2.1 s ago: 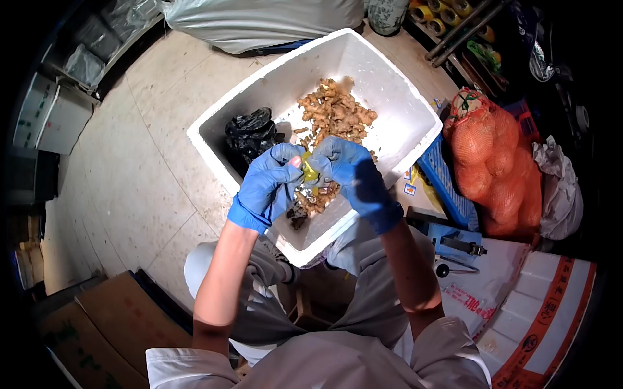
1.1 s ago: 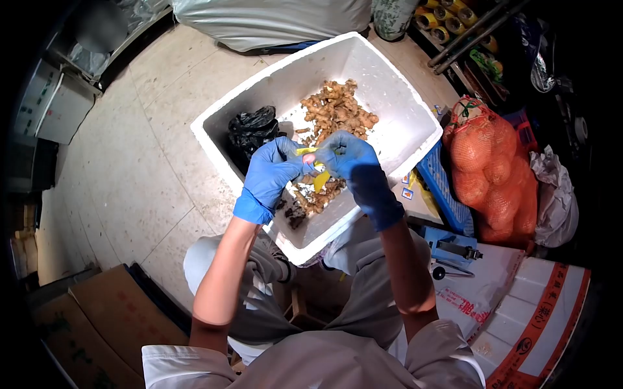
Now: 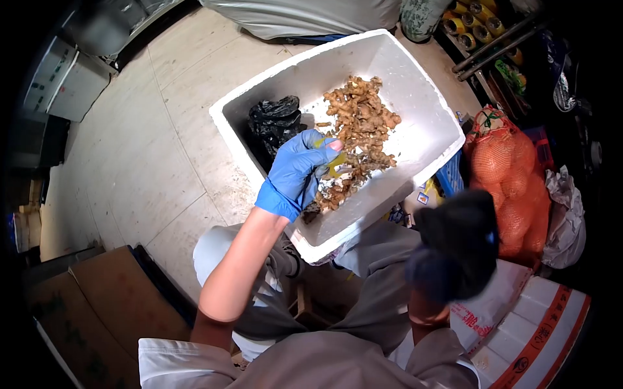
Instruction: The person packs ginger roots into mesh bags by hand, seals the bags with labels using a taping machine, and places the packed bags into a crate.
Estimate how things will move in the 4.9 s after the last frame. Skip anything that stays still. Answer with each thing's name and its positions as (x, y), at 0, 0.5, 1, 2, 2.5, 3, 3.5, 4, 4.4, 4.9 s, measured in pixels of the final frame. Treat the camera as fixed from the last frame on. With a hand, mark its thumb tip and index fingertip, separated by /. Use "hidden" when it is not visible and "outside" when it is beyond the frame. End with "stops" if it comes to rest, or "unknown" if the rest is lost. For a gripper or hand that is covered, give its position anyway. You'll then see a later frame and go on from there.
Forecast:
yellow mesh bag: (333, 159) (339, 145) (365, 144) (322, 154) (344, 156) (336, 157) (341, 157) (351, 156) (327, 159) (355, 161)
left hand: (340, 141)/(324, 144) (340, 144)/(334, 140) (347, 151)/(341, 148) (301, 118)/(313, 123) (309, 141)/(321, 129) (312, 133)/(311, 128) (328, 138)/(323, 128) (348, 156)/(341, 141) (313, 128)/(315, 133) (328, 140)/(339, 139)
right hand: (434, 237)/(423, 210) (412, 307)/(436, 251) (385, 137)/(377, 138) (337, 171)/(340, 160) (384, 148)/(361, 136) (361, 169)/(361, 148) (376, 150)/(364, 141) (368, 162)/(367, 143) (335, 167)/(335, 149) (375, 167)/(380, 145)

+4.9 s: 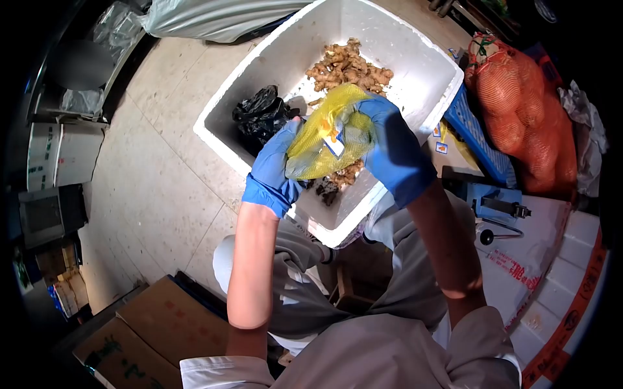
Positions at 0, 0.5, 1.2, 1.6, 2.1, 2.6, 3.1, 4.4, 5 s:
yellow mesh bag: (330, 133) (334, 139) (296, 259) (241, 176) (217, 170) (288, 136) (284, 155) (272, 142) (268, 139)
large branched ginger root: (367, 76) (367, 76) (367, 76) (367, 76) (367, 76) (367, 76) (367, 76) (386, 53) (401, 53)
left hand: (293, 121)/(306, 116) (320, 141)/(334, 114) (303, 219)/(307, 201) (257, 118)/(265, 101) (200, 110)/(217, 106) (271, 108)/(294, 132) (243, 120)/(270, 141) (259, 106)/(276, 123) (285, 116)/(292, 111)
right hand: (357, 132)/(351, 106) (363, 123)/(354, 86) (291, 198)/(290, 212) (282, 237)/(265, 226) (326, 122)/(328, 129) (348, 65)/(360, 53) (362, 90)/(364, 61) (389, 40)/(400, 33) (400, 43)/(411, 31)

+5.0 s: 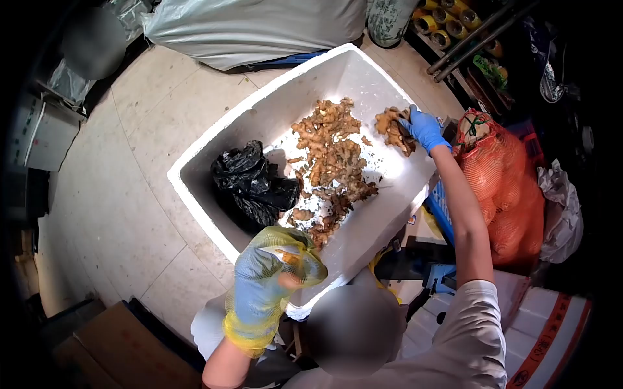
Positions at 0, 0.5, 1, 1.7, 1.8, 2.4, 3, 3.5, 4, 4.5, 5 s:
yellow mesh bag: (272, 285) (284, 284) (271, 306) (228, 319) (227, 321) (238, 312) (218, 292) (297, 315) (308, 319) (317, 312) (329, 317)
large branched ginger root: (395, 130) (394, 124) (445, 136) (409, 184) (445, 177) (376, 194) (310, 212) (381, 336) (347, 352) (357, 357) (347, 364)
left hand: (296, 276)/(294, 242) (314, 303)/(310, 246) (284, 320)/(304, 236) (233, 353)/(252, 219) (225, 357)/(249, 223) (310, 328)/(253, 215) (248, 251)/(223, 209) (342, 337)/(350, 266) (346, 350)/(376, 290) (346, 350)/(359, 315) (334, 357)/(361, 327)
right hand: (398, 121)/(411, 109) (401, 117)/(415, 108) (525, 146)/(520, 123) (534, 204)/(531, 170) (557, 198)/(552, 155) (469, 227)/(486, 174) (392, 282)/(408, 223) (380, 237)/(350, 244) (350, 273)/(332, 281) (344, 250)/(328, 246) (398, 311)/(369, 275)

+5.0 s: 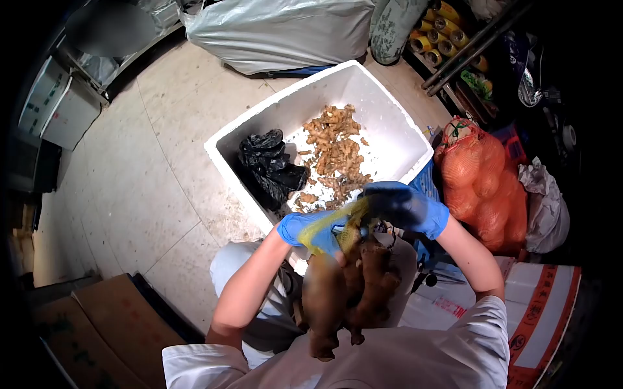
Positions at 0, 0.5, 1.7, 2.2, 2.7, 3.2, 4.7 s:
yellow mesh bag: (336, 224) (357, 215) (295, 147) (272, 149) (277, 150) (272, 153) (280, 157)
large branched ginger root: (349, 284) (367, 275) (327, 124) (296, 125) (302, 129) (290, 125) (287, 115)
left hand: (339, 265)/(359, 240) (353, 246)/(362, 220) (301, 144)/(318, 134) (271, 144)/(291, 128) (276, 145)/(297, 132) (269, 145)/(288, 128) (259, 146)/(271, 128)
right hand: (384, 207)/(363, 195) (390, 197)/(403, 190) (366, 216)/(358, 213) (332, 171)/(318, 181) (336, 184)/(326, 185) (318, 179)/(319, 163) (325, 189)/(324, 195)

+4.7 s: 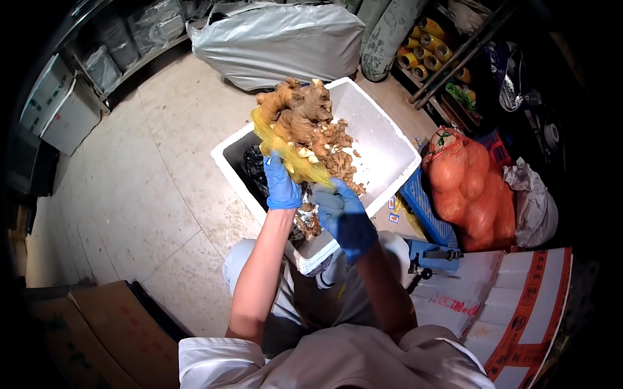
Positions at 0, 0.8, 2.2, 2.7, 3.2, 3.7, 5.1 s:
yellow mesh bag: (292, 156) (318, 165) (373, 197) (379, 212) (379, 209) (364, 211) (388, 189)
large branched ginger root: (297, 122) (330, 143) (375, 198) (382, 215) (380, 212) (364, 213) (386, 190)
left hand: (273, 146)/(282, 133) (297, 148)/(298, 136) (347, 196)/(343, 159) (359, 202)/(355, 174) (358, 197)/(357, 174) (343, 194)/(355, 168) (358, 198)/(357, 192)
right hand: (331, 182)/(330, 187) (354, 212)/(360, 203) (504, 204)/(519, 200) (401, 201)/(391, 177) (424, 174)/(418, 160) (421, 206)/(407, 177) (417, 174)/(418, 176)

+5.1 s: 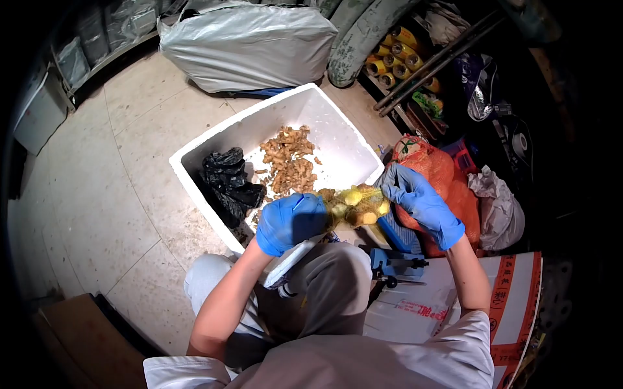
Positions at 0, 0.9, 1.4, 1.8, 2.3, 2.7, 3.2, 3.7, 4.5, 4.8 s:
yellow mesh bag: (352, 206) (360, 199) (356, 185) (338, 168) (434, 248) (450, 272) (448, 328) (446, 313) (441, 313) (413, 282)
large branched ginger root: (350, 207) (351, 198) (335, 183) (318, 171) (424, 261) (439, 284) (443, 336) (442, 322) (438, 321) (412, 285)
left hand: (321, 214)/(320, 209) (323, 214)/(319, 194) (303, 191)/(289, 168) (286, 175)/(282, 152) (304, 224)/(308, 222) (465, 292)/(458, 237) (476, 307)/(464, 300) (482, 262)/(473, 260) (456, 304)/(448, 289) (451, 276)/(462, 273)
right hand: (384, 190)/(385, 192) (417, 180)/(414, 171) (471, 153)/(472, 144) (437, 210)/(453, 118) (489, 174)/(474, 169) (507, 219)/(495, 212) (483, 280)/(478, 255) (393, 291)/(389, 269) (378, 283)/(364, 274) (408, 286)/(397, 268)

